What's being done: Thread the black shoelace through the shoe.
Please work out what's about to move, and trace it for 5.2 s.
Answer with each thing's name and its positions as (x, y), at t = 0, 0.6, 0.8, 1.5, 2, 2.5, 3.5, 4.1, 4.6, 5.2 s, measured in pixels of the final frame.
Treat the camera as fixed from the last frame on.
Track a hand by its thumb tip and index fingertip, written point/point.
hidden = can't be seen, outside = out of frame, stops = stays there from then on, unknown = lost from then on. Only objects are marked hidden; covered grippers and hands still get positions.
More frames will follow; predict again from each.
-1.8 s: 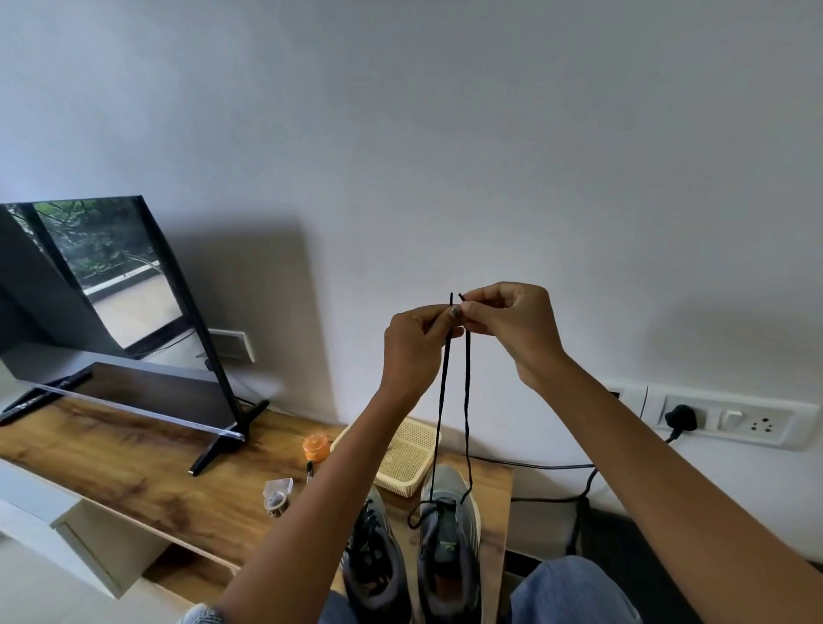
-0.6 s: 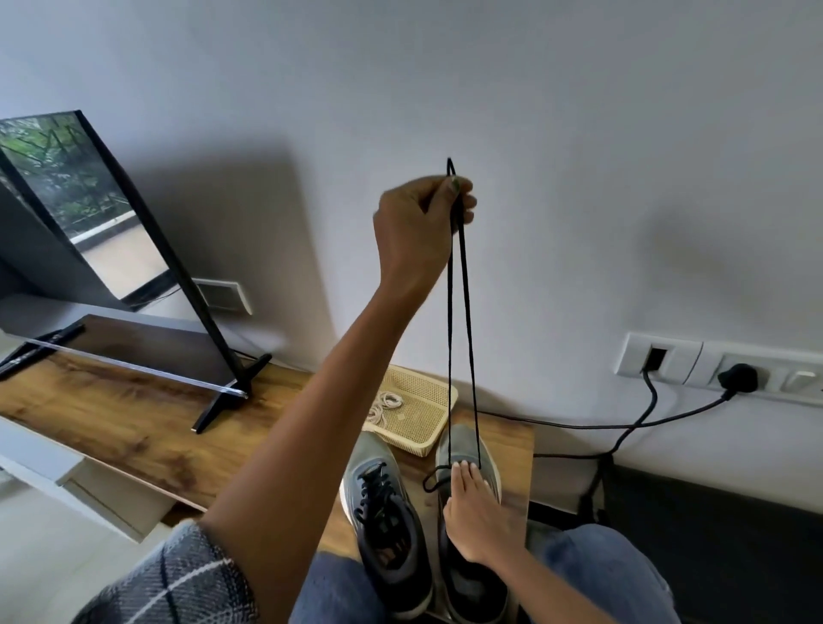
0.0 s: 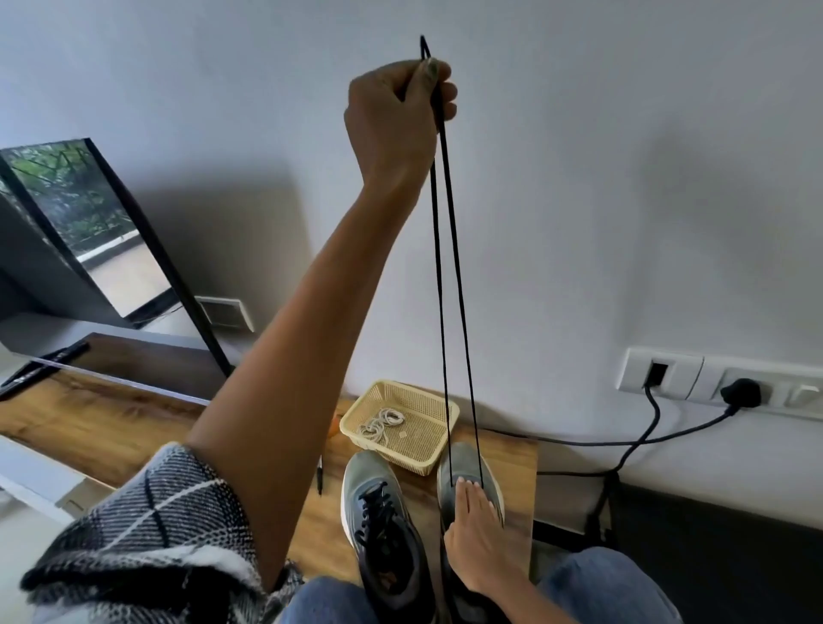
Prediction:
black shoelace: (441, 289) (436, 272) (434, 284) (443, 301) (442, 304) (447, 315) (423, 455) (451, 510) (463, 486) (457, 486)
grey sneaker: (471, 534) (470, 508) (471, 525) (470, 539) (470, 539) (470, 539) (470, 539) (470, 539) (465, 526) (458, 529)
left hand: (426, 75)/(449, 81) (420, 59)/(442, 66) (415, 74)/(436, 81) (441, 85)/(454, 93) (447, 72)/(464, 78) (457, 68)/(471, 71) (392, 310)/(410, 309) (327, 402)/(320, 383) (445, 483)/(447, 480) (447, 494)/(444, 494)
right hand: (451, 517)/(463, 472) (444, 511)/(453, 466) (442, 513)/(456, 478) (476, 112)/(459, 136) (451, 105)/(450, 116) (456, 82)/(457, 107) (472, 333)/(469, 334) (489, 466)/(485, 473) (472, 487)/(469, 490) (465, 498)/(466, 501)

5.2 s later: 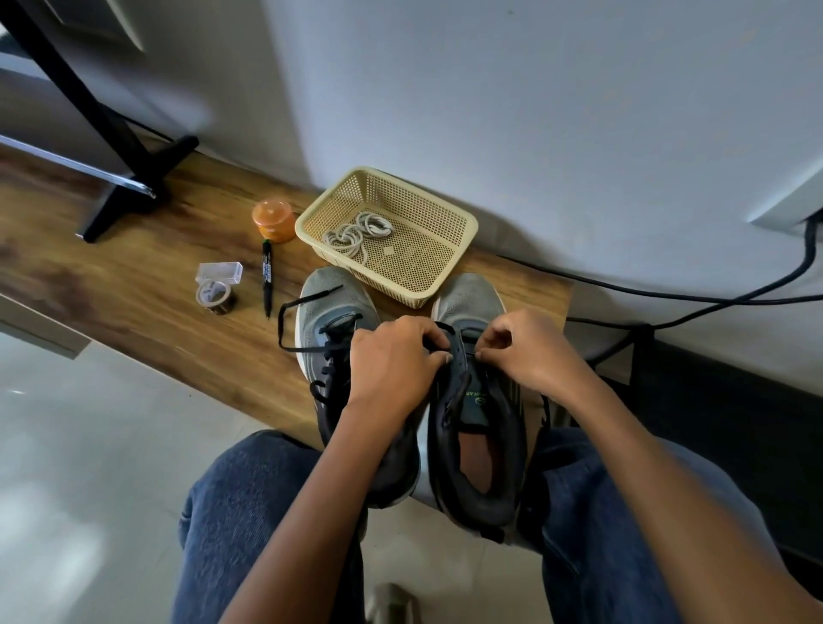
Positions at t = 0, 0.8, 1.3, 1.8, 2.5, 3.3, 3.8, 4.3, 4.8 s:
black shoelace: (465, 335) (462, 339) (463, 340) (458, 340) (420, 323) (465, 342) (416, 319) (466, 336) (428, 314)
left hand: (451, 344)/(446, 342) (449, 345)/(449, 343) (451, 350)/(451, 345) (450, 331)/(445, 337) (318, 256)/(319, 250) (454, 327)/(442, 324) (329, 246)/(322, 249) (448, 327)/(440, 319) (386, 284)/(379, 278)
right hand: (474, 350)/(474, 353) (470, 350)/(465, 354) (470, 353)/(466, 356) (456, 350)/(454, 358) (455, 371)/(473, 350) (459, 368)/(474, 344) (460, 365)/(474, 336) (524, 342)/(470, 307) (523, 352)/(480, 306)

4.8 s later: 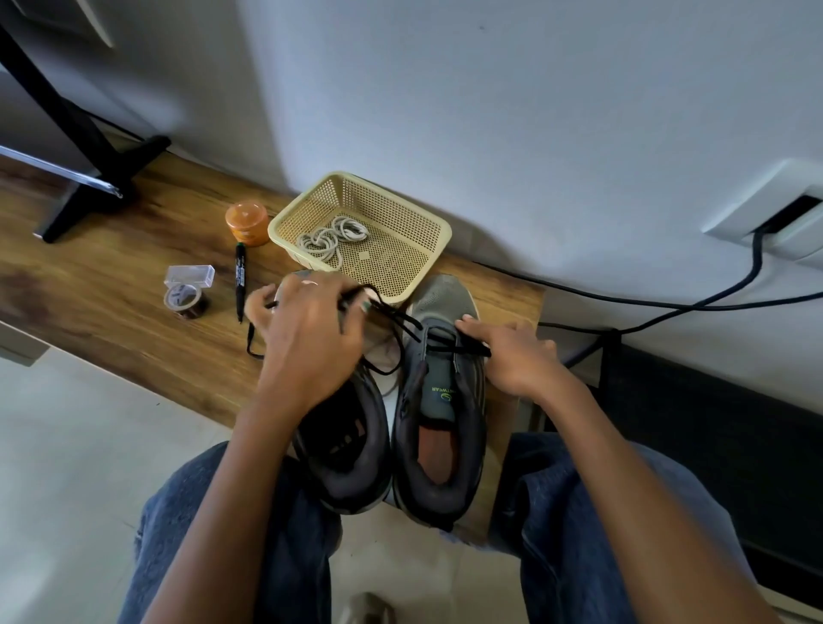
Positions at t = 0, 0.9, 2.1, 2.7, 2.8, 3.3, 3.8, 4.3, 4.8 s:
black shoelace: (401, 318) (423, 328) (422, 331) (430, 281) (430, 257) (438, 247) (435, 321) (430, 283) (425, 324)
left hand: (359, 288)/(353, 282) (410, 323)/(403, 327) (410, 298)/(410, 320) (412, 257)/(413, 299) (372, 240)/(385, 287) (290, 231)/(315, 242) (433, 284)/(440, 285) (396, 262)/(392, 252) (403, 251)/(408, 230)
right hand: (495, 355)/(454, 311) (488, 354)/(454, 313) (487, 360)/(458, 312) (431, 283)/(431, 285) (474, 256)/(475, 254) (559, 268)/(547, 265) (448, 277)/(439, 283) (436, 317)/(442, 341) (436, 342)/(432, 320)

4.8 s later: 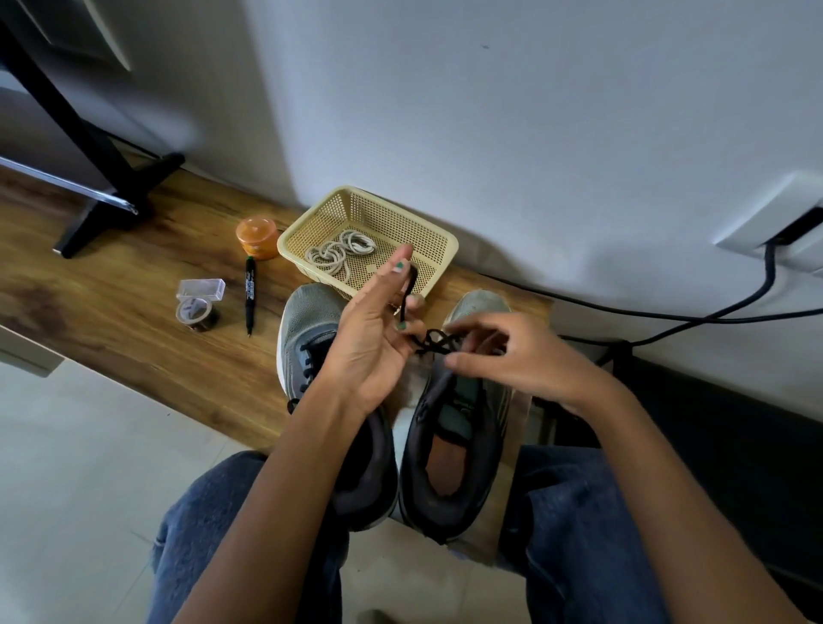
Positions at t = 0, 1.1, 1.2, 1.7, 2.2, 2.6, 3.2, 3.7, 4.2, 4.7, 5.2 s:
black shoelace: (431, 338) (472, 331) (474, 334) (482, 344) (481, 354) (480, 356) (484, 354) (492, 358) (515, 338) (529, 357) (493, 358)
grey sneaker: (455, 414) (455, 414) (455, 414) (459, 418) (465, 424) (465, 423) (466, 425) (470, 420) stops
left hand: (409, 266)/(413, 245) (463, 329)/(470, 306) (470, 331)/(478, 317) (470, 345)/(465, 345) (479, 363)/(471, 364) (481, 364)/(473, 364) (485, 363)/(480, 361) (481, 365)/(472, 353) (478, 370)/(468, 344) (471, 361)/(464, 346) (466, 360)/(460, 337)
right hand: (442, 356)/(439, 333) (481, 321)/(476, 312) (481, 324)/(481, 316) (469, 388)/(496, 388) (500, 392)/(497, 385) (502, 390)/(495, 385) (496, 372)/(491, 376) (514, 349)/(507, 358) (599, 278)/(585, 277) (590, 270)/(582, 265) (505, 358)/(507, 371)

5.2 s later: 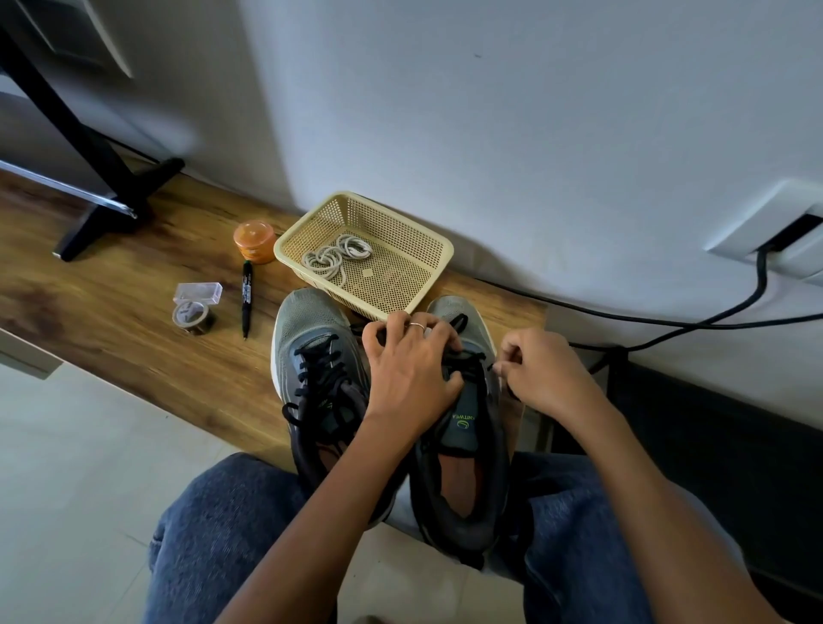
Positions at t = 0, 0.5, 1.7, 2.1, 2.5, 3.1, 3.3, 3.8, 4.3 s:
black shoelace: (486, 363) (528, 316) (536, 302) (487, 339) (451, 352) (438, 353) (437, 356) (443, 351) (441, 349)
left hand: (459, 365)/(453, 341) (458, 362)/(450, 317) (463, 349)/(438, 331) (452, 331)/(429, 345) (464, 405)/(430, 380) (421, 397)/(427, 382) (426, 398)/(440, 372) (436, 393)/(446, 379) (433, 379)/(435, 381)
right hand: (498, 362)/(499, 376) (586, 274)/(579, 279) (598, 264)/(603, 267) (524, 344)/(508, 326) (474, 364)/(470, 352) (461, 372)/(458, 362) (461, 371)/(455, 365) (465, 383)/(455, 381) (458, 348)/(459, 351)

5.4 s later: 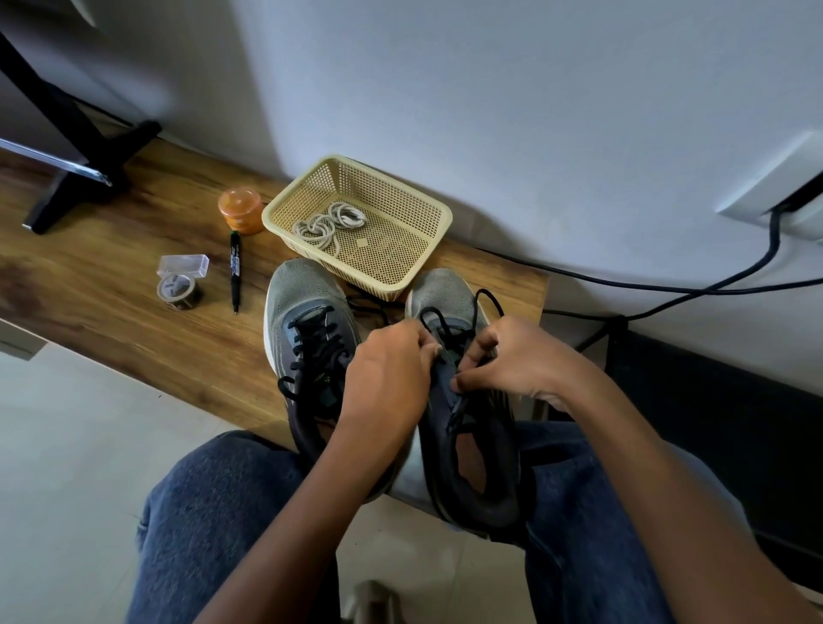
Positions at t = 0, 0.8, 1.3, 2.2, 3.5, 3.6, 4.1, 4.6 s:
black shoelace: (447, 331) (435, 327) (455, 337) (436, 334) (436, 278) (421, 272) (394, 272) (395, 323)
left hand: (437, 336)/(435, 346) (368, 275)/(360, 233) (449, 349)/(437, 344) (370, 266)/(364, 260) (430, 248)/(451, 234) (404, 239)/(423, 224) (292, 254)/(302, 247) (304, 252)/(306, 248)
right hand: (446, 384)/(457, 377) (464, 339)/(476, 344) (462, 382)/(491, 388) (470, 379)/(492, 383) (410, 313)/(422, 305) (427, 291)/(430, 310) (516, 275)/(512, 299) (502, 331)/(491, 327)

